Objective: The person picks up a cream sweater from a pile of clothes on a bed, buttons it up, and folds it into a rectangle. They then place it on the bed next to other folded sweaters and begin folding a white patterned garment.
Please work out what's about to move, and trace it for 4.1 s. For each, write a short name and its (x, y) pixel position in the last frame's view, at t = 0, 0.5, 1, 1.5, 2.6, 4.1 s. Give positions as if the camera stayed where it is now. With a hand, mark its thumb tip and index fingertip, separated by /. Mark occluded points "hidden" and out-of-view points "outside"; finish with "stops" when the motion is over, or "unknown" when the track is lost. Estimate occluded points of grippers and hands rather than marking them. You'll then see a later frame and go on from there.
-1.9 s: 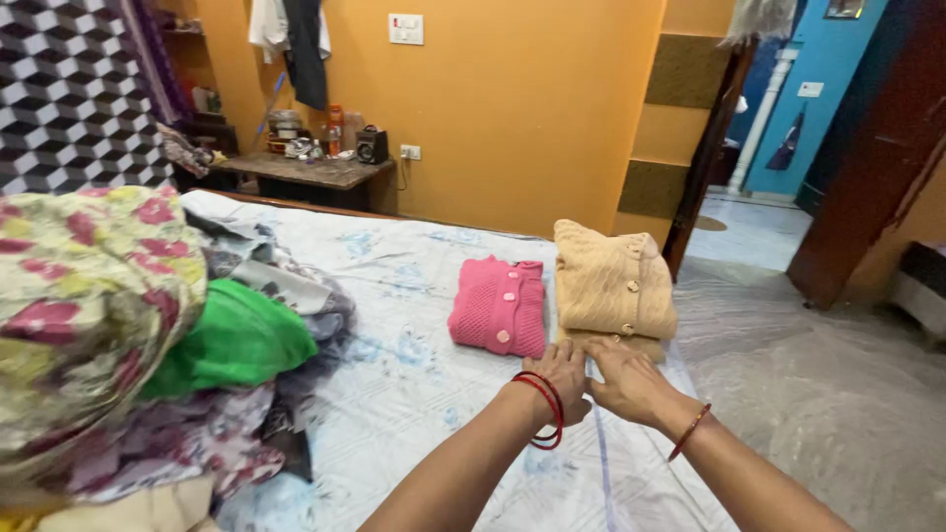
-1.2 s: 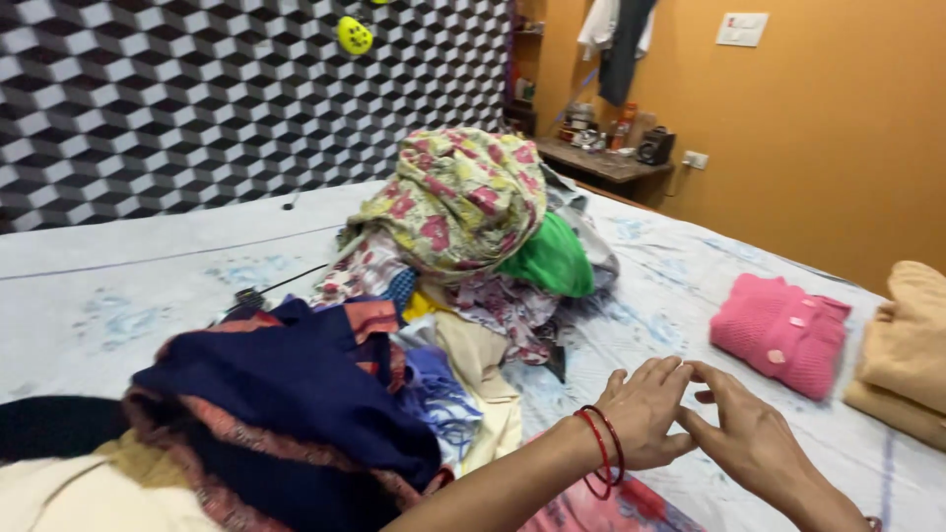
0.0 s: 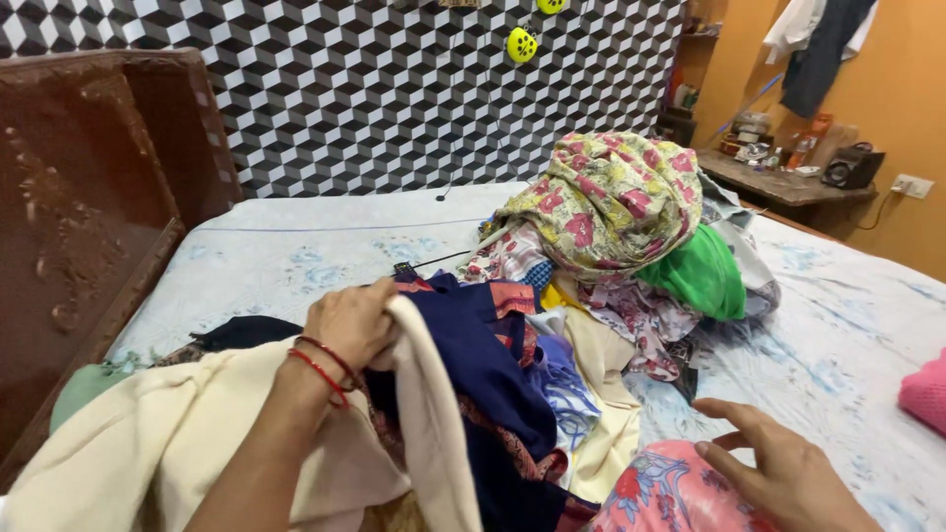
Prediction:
cream knitted sweater: (207, 436) (439, 437) (656, 412) (870, 345) outside outside
left hand: (393, 317)/(392, 306) (827, 453)/(818, 384) (582, 482)/(595, 380) (789, 222)/(810, 191) outside/(895, 486) outside/(913, 528)
right hand: (696, 450)/(699, 405) (718, 512)/(715, 480) outside outside outside outside

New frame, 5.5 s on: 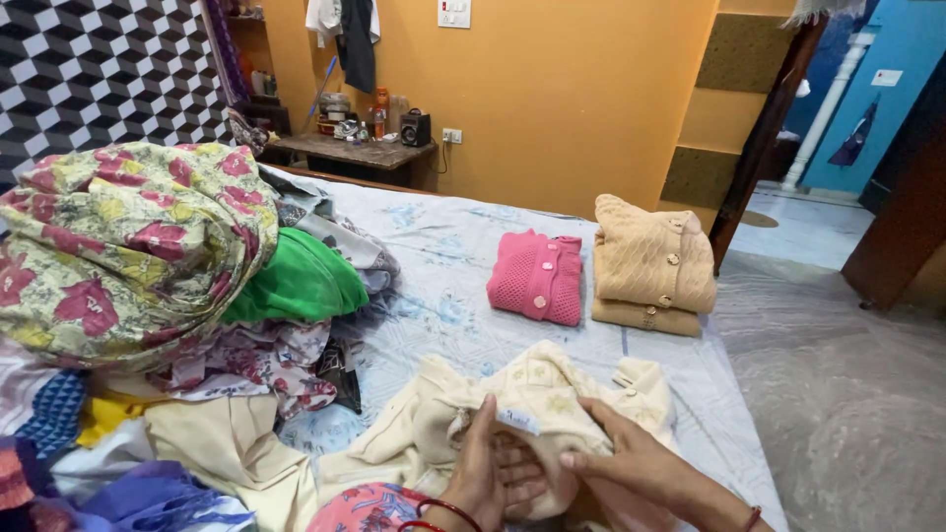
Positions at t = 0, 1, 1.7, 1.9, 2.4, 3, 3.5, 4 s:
cream knitted sweater: (510, 421) (505, 414) (556, 346) (540, 317) (576, 268) (555, 362) (565, 312) (537, 431)
left hand: (492, 401)/(527, 432) (569, 497)/(570, 492) (477, 275)/(475, 259) (439, 228)/(421, 225) (474, 125)/(471, 110) (497, 263)/(503, 269) (487, 218)/(474, 210) (593, 411)/(549, 339)
right hand: (566, 448)/(572, 405) (570, 311)/(584, 288) (683, 234)/(659, 233) (690, 218)/(700, 199) (709, 171)/(717, 165) (673, 302)/(668, 296) (721, 232)/(713, 204) (635, 349)/(621, 332)

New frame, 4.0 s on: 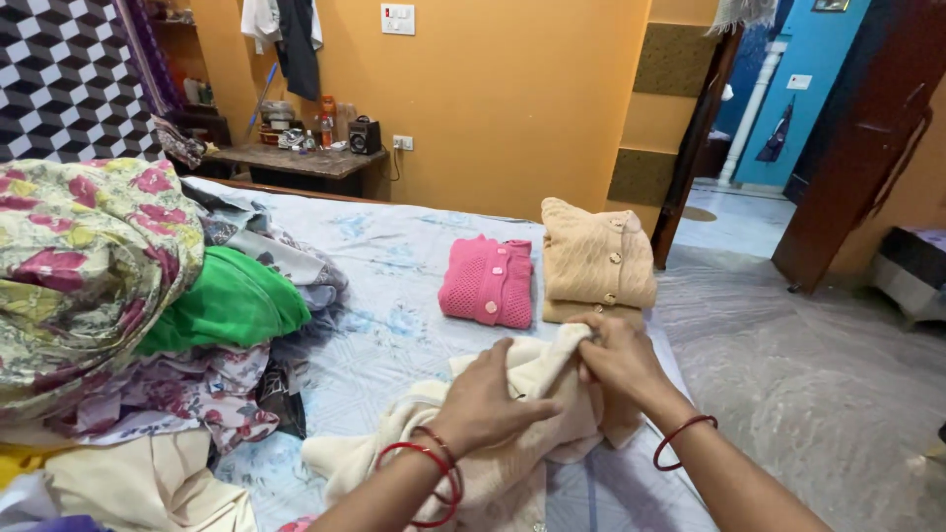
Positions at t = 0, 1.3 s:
cream knitted sweater: (495, 436) (525, 420)
left hand: (548, 410)/(502, 342) (535, 345)/(531, 338)
right hand: (585, 344)/(571, 329) (663, 316)/(641, 321)

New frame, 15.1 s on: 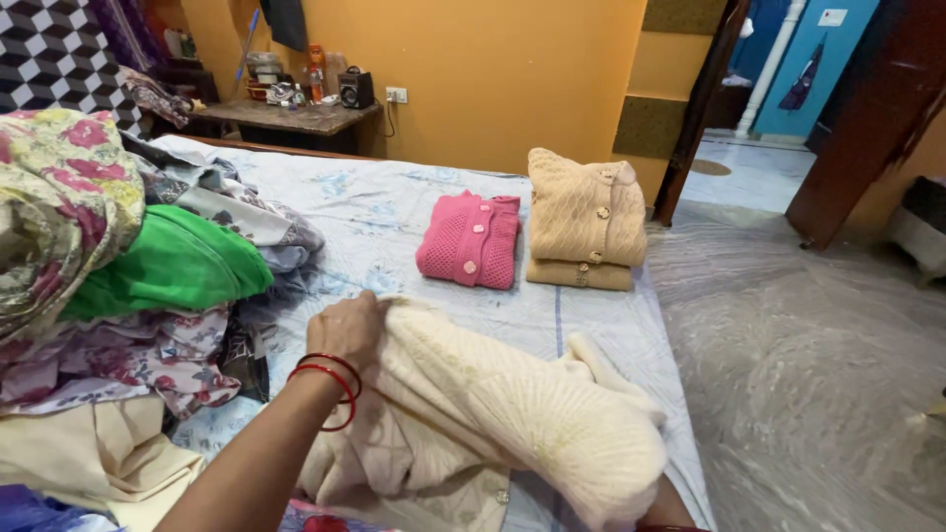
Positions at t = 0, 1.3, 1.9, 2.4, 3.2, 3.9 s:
cream knitted sweater: (473, 414) (411, 424) (405, 418) (419, 422) (471, 406) (555, 320)
left hand: (383, 303)/(366, 311) (475, 410)/(462, 363) (515, 391)/(510, 384) (476, 419)/(482, 357) (377, 380)/(373, 333) (490, 211)/(498, 177)
right hand: (567, 401)/(551, 367) (582, 375)/(589, 335) (521, 410)/(534, 368) (622, 368)/(649, 327) (605, 359)/(603, 341) (703, 345)/(713, 317)

